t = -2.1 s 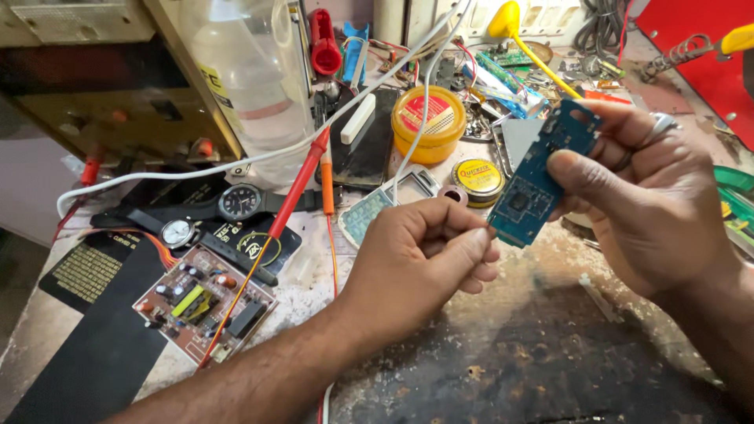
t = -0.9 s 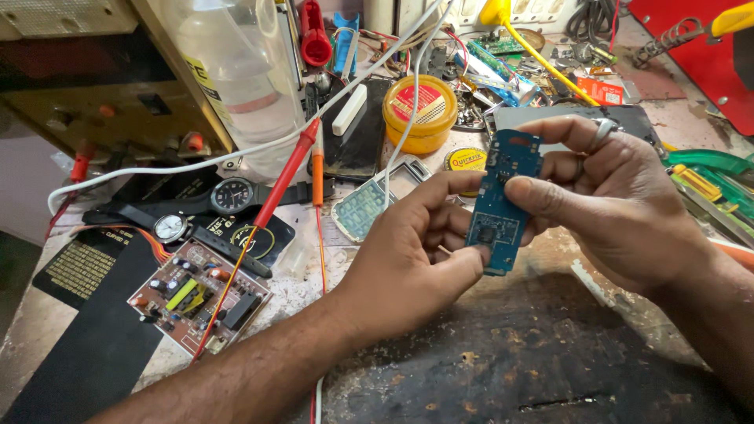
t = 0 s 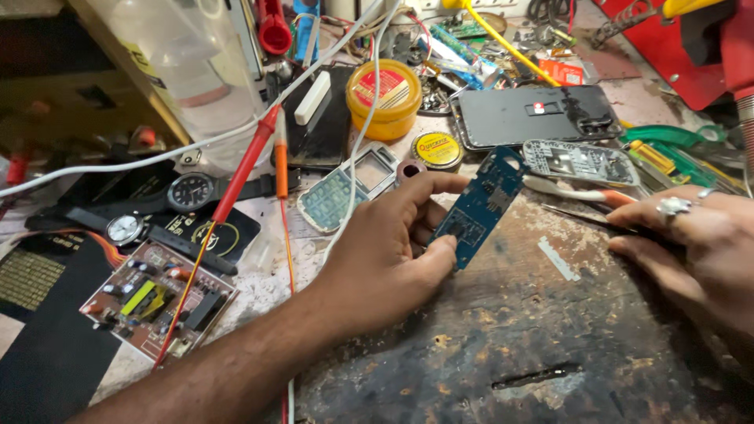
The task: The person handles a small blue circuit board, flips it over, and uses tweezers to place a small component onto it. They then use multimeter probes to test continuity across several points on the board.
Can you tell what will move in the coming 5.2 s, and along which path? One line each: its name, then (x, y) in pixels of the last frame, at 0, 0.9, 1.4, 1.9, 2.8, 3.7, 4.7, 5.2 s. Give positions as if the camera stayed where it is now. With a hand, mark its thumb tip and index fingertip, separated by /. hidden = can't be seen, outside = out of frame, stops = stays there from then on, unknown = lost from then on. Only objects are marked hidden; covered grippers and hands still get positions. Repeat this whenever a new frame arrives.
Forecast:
small blue phone circuit board: (481, 207) (482, 204) (476, 202) (466, 185) (467, 187) (464, 194) (479, 235) (476, 234)
black tweezers: (613, 226) (658, 149) (585, 141) (562, 194) (567, 195) (582, 181) (590, 155) (657, 98)
left hand: (446, 245)/(464, 194) (447, 242)/(466, 187) (444, 236)/(452, 174) (443, 224)/(444, 165) (446, 224)/(434, 161) (447, 226)/(441, 154) (479, 224)/(471, 218) (434, 178)/(426, 173)
right hand: (616, 238)/(614, 211) (686, 132)/(648, 98) (597, 138)/(607, 105) (515, 211)/(541, 174) (506, 225)/(535, 186) (527, 188)/(558, 152) (529, 199)/(552, 159) (580, 124)/(626, 83)

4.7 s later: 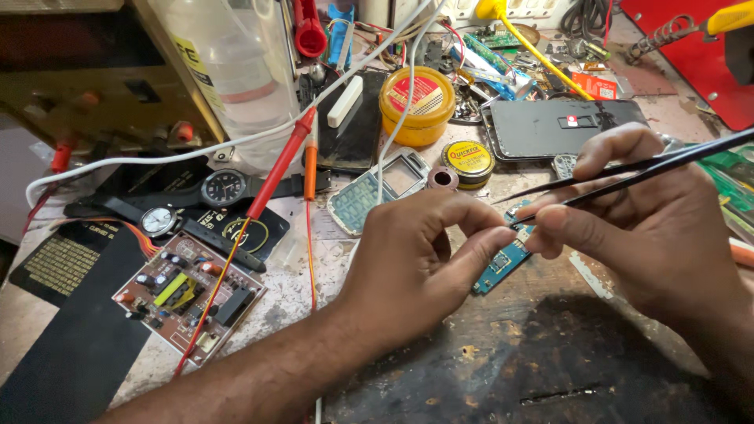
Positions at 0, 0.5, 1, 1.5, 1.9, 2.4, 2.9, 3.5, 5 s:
small blue phone circuit board: (507, 250) (504, 248) (509, 245) (524, 209) (499, 196) (481, 193) (488, 198) (482, 194) (483, 189)
black tweezers: (630, 174) (709, 120) (628, 109) (564, 230) (548, 209) stops
left hand: (508, 238)/(499, 232) (464, 189)/(454, 183) (500, 281)/(493, 218) (503, 223)/(494, 195) (486, 211)/(482, 177) (477, 208)/(483, 179) (483, 217)/(491, 190) (477, 206)/(486, 192) (479, 198)/(491, 188)
right hand: (556, 215)/(583, 176) (614, 143)/(665, 103) (578, 185)/(581, 124) (555, 269)/(543, 208) (527, 247)/(525, 212) (523, 265)/(547, 259) (513, 267)/(544, 259) (505, 257)/(542, 264) (510, 251)/(555, 257)

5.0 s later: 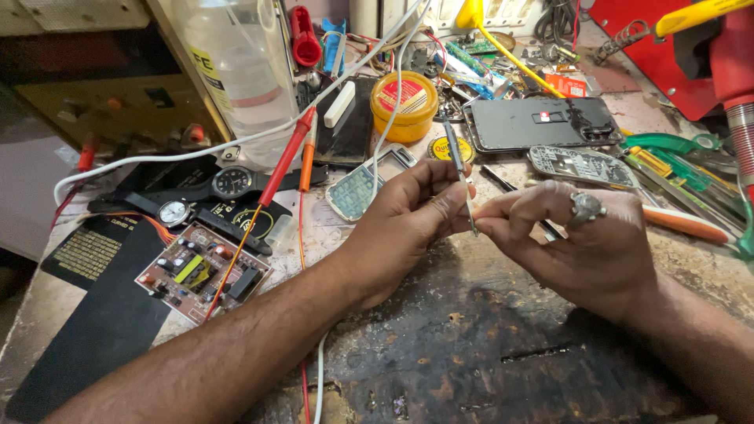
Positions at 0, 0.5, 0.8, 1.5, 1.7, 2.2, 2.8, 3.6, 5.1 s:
small blue phone circuit board: (461, 178) (456, 173) (457, 173) (459, 176) (463, 174) (479, 188) (451, 188) (450, 188) (458, 230)
white keypad dome sheet: hidden hidden hidden hidden hidden (479, 218) (470, 200) (491, 183) (553, 148)
left hand: (458, 187)/(470, 179) (458, 191)/(465, 170) (461, 194)/(463, 171) (466, 207)/(451, 175) (471, 206)/(458, 165) (476, 229)/(488, 178) (470, 221)/(465, 168) (467, 220)/(466, 171) (454, 264)/(451, 212)
right hand: (486, 231)/(524, 234) (492, 219)/(517, 210) (491, 218)/(518, 210) (483, 223)/(490, 204) (487, 227)/(491, 211) (495, 233)/(505, 218) (491, 220)/(483, 202) (514, 183)/(512, 188) (585, 257)/(566, 230)

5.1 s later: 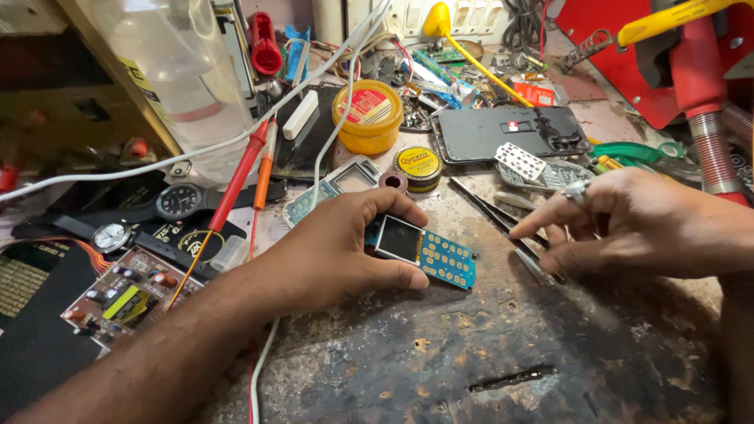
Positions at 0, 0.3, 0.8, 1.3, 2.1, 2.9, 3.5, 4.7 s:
thin razor blade piece: (533, 266) (533, 266) (527, 255) (529, 264) (525, 261) (520, 254) (514, 256) (480, 253)
left hand: (419, 288)/(417, 231) (423, 291)/(420, 236) (415, 288)/(407, 230) (416, 287)/(404, 233) (418, 290)/(409, 221) (415, 291)/(406, 224) (429, 300)/(416, 233) (429, 280)/(412, 230)
right hand: (557, 274)/(538, 245) (539, 244)/(537, 226) (546, 275)/(538, 246) (536, 243)/(537, 233) (543, 285)/(534, 246) (528, 288)/(514, 237) (523, 280)/(511, 235) (503, 259)/(496, 248)

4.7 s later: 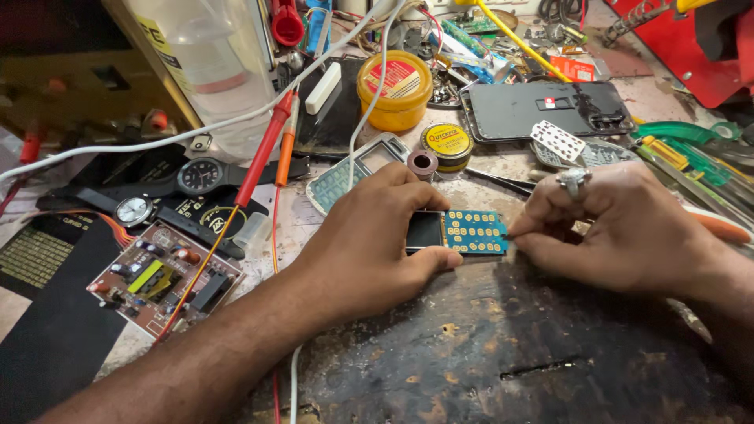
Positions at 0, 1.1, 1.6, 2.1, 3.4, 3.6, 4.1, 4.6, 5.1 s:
thin razor blade piece: (507, 238) (505, 246) (504, 245) (504, 244) (501, 250) (499, 248) (497, 254) (496, 254) (491, 250)
right hand: (532, 245)/(524, 233) (523, 252)/(531, 242) (516, 249)/(517, 239) (519, 245)/(524, 238) (521, 256)/(529, 249) (511, 251)/(525, 247) (511, 259)/(559, 250) (513, 260)/(532, 257) (510, 256)/(533, 256)

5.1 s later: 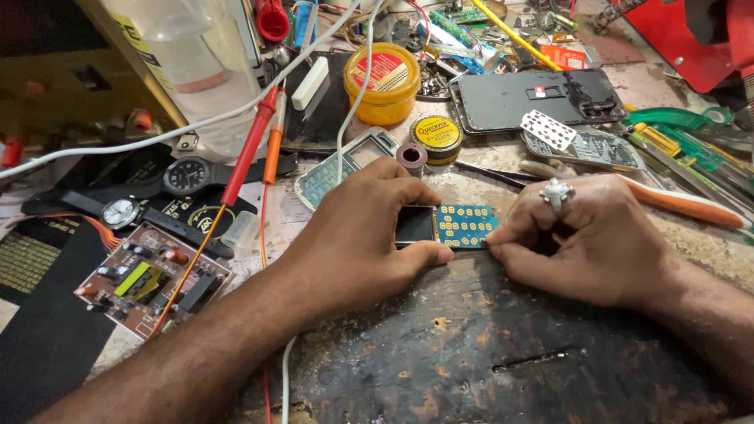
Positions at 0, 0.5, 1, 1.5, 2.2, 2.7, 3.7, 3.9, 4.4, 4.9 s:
thin razor blade piece: (484, 244) (486, 242) (486, 240) (479, 245) (475, 244) (474, 241) (470, 240) (472, 233) (469, 238) (475, 244)
right hand: (503, 249)/(526, 248) (498, 250)/(519, 247) (506, 248)/(507, 243) (491, 252)/(498, 245) (497, 256)/(491, 245) (494, 250)/(488, 239) (489, 251)/(487, 238) (495, 247)/(491, 234) (493, 252)/(487, 239) (492, 253)/(493, 247)

